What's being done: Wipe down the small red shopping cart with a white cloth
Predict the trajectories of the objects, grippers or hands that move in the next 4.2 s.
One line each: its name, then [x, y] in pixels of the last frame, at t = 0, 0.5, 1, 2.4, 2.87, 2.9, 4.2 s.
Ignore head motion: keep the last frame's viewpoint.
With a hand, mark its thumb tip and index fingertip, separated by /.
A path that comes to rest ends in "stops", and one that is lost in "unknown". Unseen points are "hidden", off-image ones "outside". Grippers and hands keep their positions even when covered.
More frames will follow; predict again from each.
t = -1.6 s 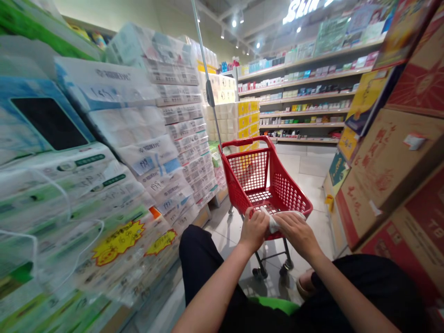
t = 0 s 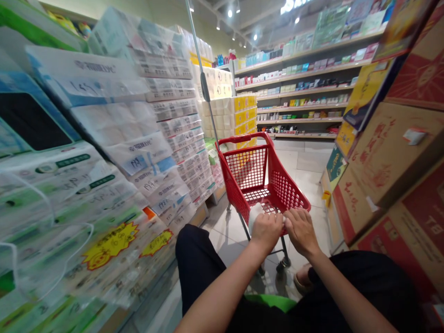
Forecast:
small red shopping cart: [261, 183] [262, 186] [262, 185] [244, 190] [242, 190] [243, 190] [246, 185]
white cloth: [258, 216] [256, 213] [260, 212] [230, 197] [244, 205] [248, 207] [259, 215]
left hand: [284, 224]/[278, 221] [256, 224]/[260, 217] [272, 230]/[266, 224] [231, 197]/[232, 191] [254, 209]/[251, 203] [258, 212]/[255, 205] [274, 232]/[269, 224]
right hand: [288, 221]/[282, 219] [289, 221]/[285, 223] [291, 219]/[287, 221] [278, 221]/[283, 225] [274, 223]/[277, 227] [274, 222]/[277, 227] [276, 222]/[279, 219]

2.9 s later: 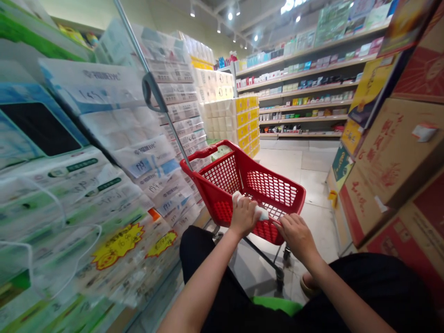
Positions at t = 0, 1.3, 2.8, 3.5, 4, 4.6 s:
small red shopping cart: [246, 191] [249, 185] [264, 185] [262, 181] stops
white cloth: [251, 207] [262, 216] [242, 212] [270, 215] [255, 218] [276, 207]
left hand: [261, 213]/[258, 205] [278, 233]/[273, 224] [245, 220]/[247, 210] [267, 221]/[266, 203] [247, 208]/[250, 201] [253, 211]/[251, 217]
right hand: [278, 223]/[281, 227] [280, 223]/[282, 219] [267, 225]/[273, 223] [273, 222]/[278, 199] [253, 219]/[259, 217] [282, 206]/[276, 203]

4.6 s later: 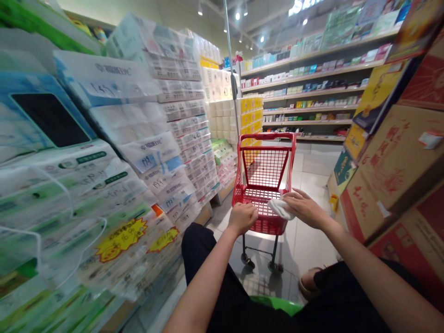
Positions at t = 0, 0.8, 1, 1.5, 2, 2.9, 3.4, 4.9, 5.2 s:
small red shopping cart: [264, 183] [266, 183] [268, 184] [266, 177] [263, 179] [266, 179] [269, 179] [257, 183] [255, 184]
white cloth: [280, 208] [291, 216] [300, 223] [291, 219] [307, 213] [289, 222] [303, 221] [271, 213] [273, 192]
left hand: [257, 211]/[254, 217] [272, 219]/[265, 218] [271, 221]/[272, 219] [284, 216]/[285, 212] [292, 221]/[293, 212] [289, 220]/[290, 212] [289, 222]/[293, 214] [264, 214]/[260, 221] [264, 223]/[261, 225]
right hand: [286, 207]/[280, 204] [296, 225]/[297, 216] [302, 226]/[308, 217] [287, 223]/[292, 215] [304, 214]/[312, 211] [283, 229]/[286, 222] [302, 224]/[308, 217] [272, 216]/[268, 213] [274, 191]/[273, 191]

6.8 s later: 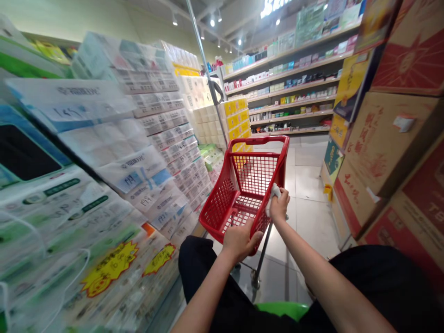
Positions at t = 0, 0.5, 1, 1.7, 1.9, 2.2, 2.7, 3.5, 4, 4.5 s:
small red shopping cart: [247, 191] [246, 194] [248, 195] [251, 196] [250, 192] [251, 194] [252, 194] [255, 197] [254, 198] [257, 196]
white cloth: [275, 195] [260, 219] [271, 205] [282, 196] [262, 222] [273, 209] [270, 218] [292, 167] [279, 194] [274, 218]
left hand: [262, 233]/[253, 225] [253, 237]/[248, 229] [258, 237]/[250, 229] [262, 239]/[254, 229] [261, 234]/[253, 227] [263, 240]/[254, 232] [270, 242]/[258, 229] [277, 246]/[265, 234] [277, 243]/[265, 233] [288, 239]/[271, 228]
right hand: [276, 196]/[278, 189] [262, 222]/[263, 216] [272, 211]/[273, 204] [282, 200]/[283, 193] [263, 230]/[263, 222] [275, 211]/[277, 206] [270, 223]/[271, 216] [291, 166]/[287, 163] [281, 196]/[275, 194] [277, 218]/[270, 215]

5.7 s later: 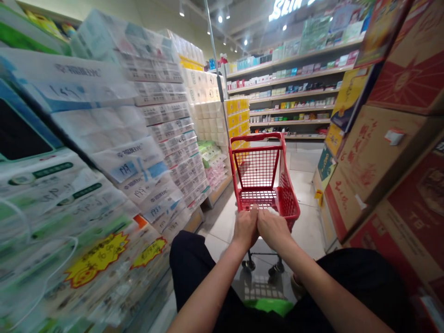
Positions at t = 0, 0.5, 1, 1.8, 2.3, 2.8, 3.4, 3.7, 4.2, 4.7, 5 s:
small red shopping cart: [262, 182] [251, 184] [243, 186] [244, 191] [249, 190] [252, 191] [253, 193] [251, 192] [243, 192] [235, 191] [235, 190]
white cloth: [258, 209] [272, 240] [249, 225] [253, 236] [241, 228] [244, 212] [227, 190] [248, 209] [232, 202] [245, 225] [253, 225]
left hand: [260, 224]/[257, 206] [273, 224]/[270, 209] [249, 208]/[249, 201] [261, 243]/[260, 227] [244, 228]/[249, 220] [248, 213]/[247, 207] [226, 192]/[229, 185] [247, 213]/[251, 208] [231, 203]/[235, 199] [247, 240]/[252, 224] [253, 230]/[258, 216]
right hand: [262, 218]/[261, 218] [269, 212]/[271, 217] [266, 212]/[269, 222] [275, 219]/[274, 223] [280, 218]/[281, 225] [255, 228]/[258, 228] [260, 233]/[267, 238] [254, 229]/[258, 229] [282, 220]/[281, 214] [270, 220]/[272, 217] [270, 218]/[272, 216]

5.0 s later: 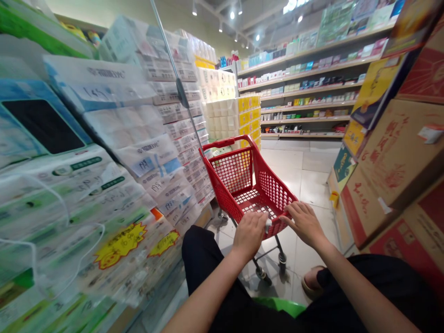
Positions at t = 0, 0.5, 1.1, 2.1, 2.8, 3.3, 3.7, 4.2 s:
small red shopping cart: [248, 187] [250, 185] [247, 186] [249, 185] [248, 185] [254, 186] [254, 184] [257, 190]
white cloth: [266, 223] [268, 224] [286, 210] [283, 225] [290, 228] [315, 206] [299, 234] [326, 214]
left hand: [266, 227]/[271, 213] [265, 218]/[269, 204] [266, 231]/[258, 218] [275, 229]/[272, 223] [281, 230]/[276, 224] [286, 233]/[282, 227] [288, 232]/[283, 226] [295, 239]/[291, 232]
right hand: [283, 216]/[286, 214] [270, 230]/[267, 210] [288, 223]/[289, 214] [279, 232]/[285, 223] [288, 232]/[294, 223] [313, 210]/[320, 205] [294, 238]/[302, 231] [318, 217]/[328, 212]

